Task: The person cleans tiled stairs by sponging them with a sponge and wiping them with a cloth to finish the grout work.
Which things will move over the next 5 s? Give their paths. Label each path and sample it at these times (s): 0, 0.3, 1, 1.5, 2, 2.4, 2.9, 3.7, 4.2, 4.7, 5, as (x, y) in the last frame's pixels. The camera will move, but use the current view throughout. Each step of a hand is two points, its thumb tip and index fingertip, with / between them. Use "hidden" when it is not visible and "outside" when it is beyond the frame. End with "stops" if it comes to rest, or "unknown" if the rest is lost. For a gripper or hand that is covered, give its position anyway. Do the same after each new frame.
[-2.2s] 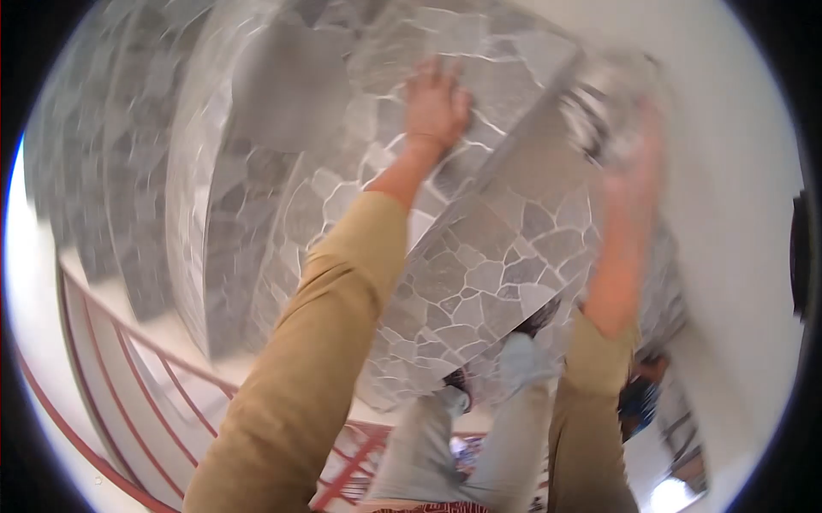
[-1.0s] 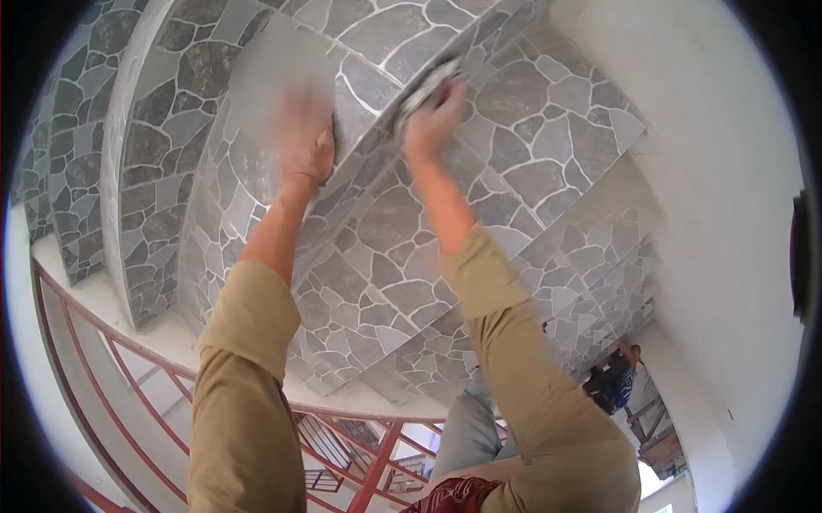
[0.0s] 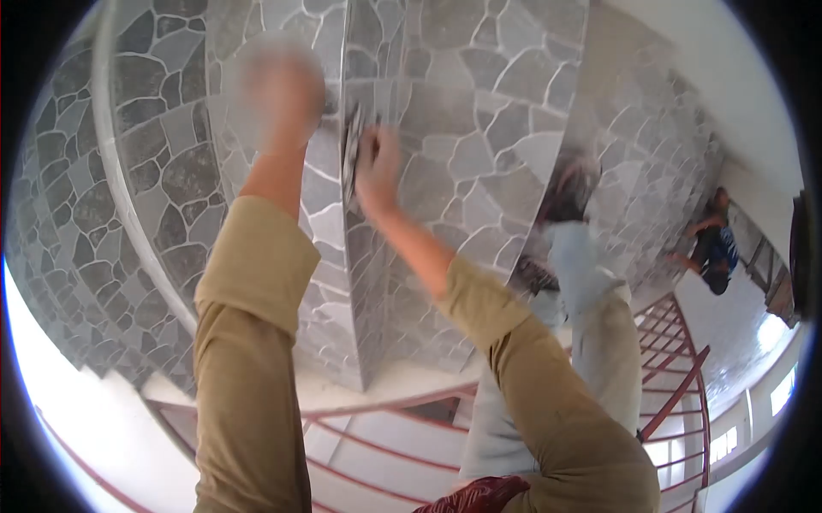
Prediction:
black and white striped cloth: (356, 154) (351, 190) (372, 159) (377, 115) (371, 175) (380, 57) (374, 67) outside outside outside outside
right hand: (363, 140)/(364, 137) (360, 157)/(358, 159) (336, 180)/(355, 145) (354, 150)/(355, 124) (357, 186)/(356, 165) (362, 77)/(366, 54) (360, 81)/(360, 58) (361, 4)/outside outside outside outside

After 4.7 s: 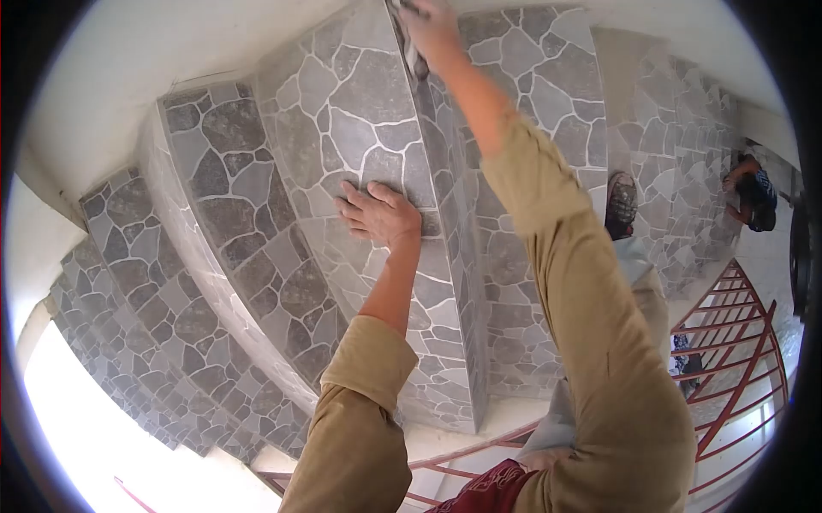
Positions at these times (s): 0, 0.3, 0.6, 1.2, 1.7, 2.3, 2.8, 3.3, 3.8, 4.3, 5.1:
black and white striped cloth: (411, 38) (433, 116) (444, 158) (743, 255) hidden (574, 454) hidden hidden hidden (660, 512) (771, 278)
left hand: (373, 185)/(343, 186) (373, 187)/(343, 189) (370, 190)/(342, 192) (470, 344)/(464, 324) (459, 464)/(472, 442) outside/(364, 509) (533, 480)/(530, 456) outside (629, 480)/(626, 455) (677, 509)/(670, 496) (777, 274)/(775, 269)
right hand: (402, 23)/(407, 20) (423, 83)/(427, 76) (434, 154)/(444, 150) (754, 248)/(752, 226) unknown

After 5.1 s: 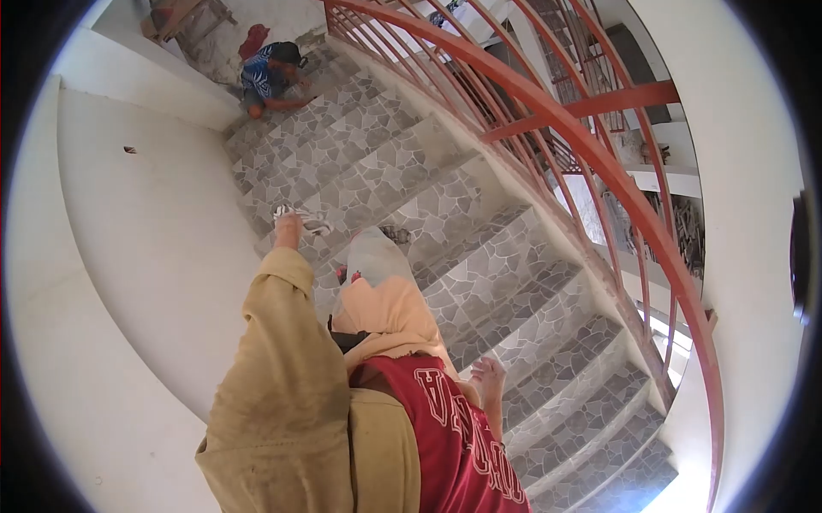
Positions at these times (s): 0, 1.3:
left hand: (295, 223)/(295, 222) (346, 146)/(347, 146)

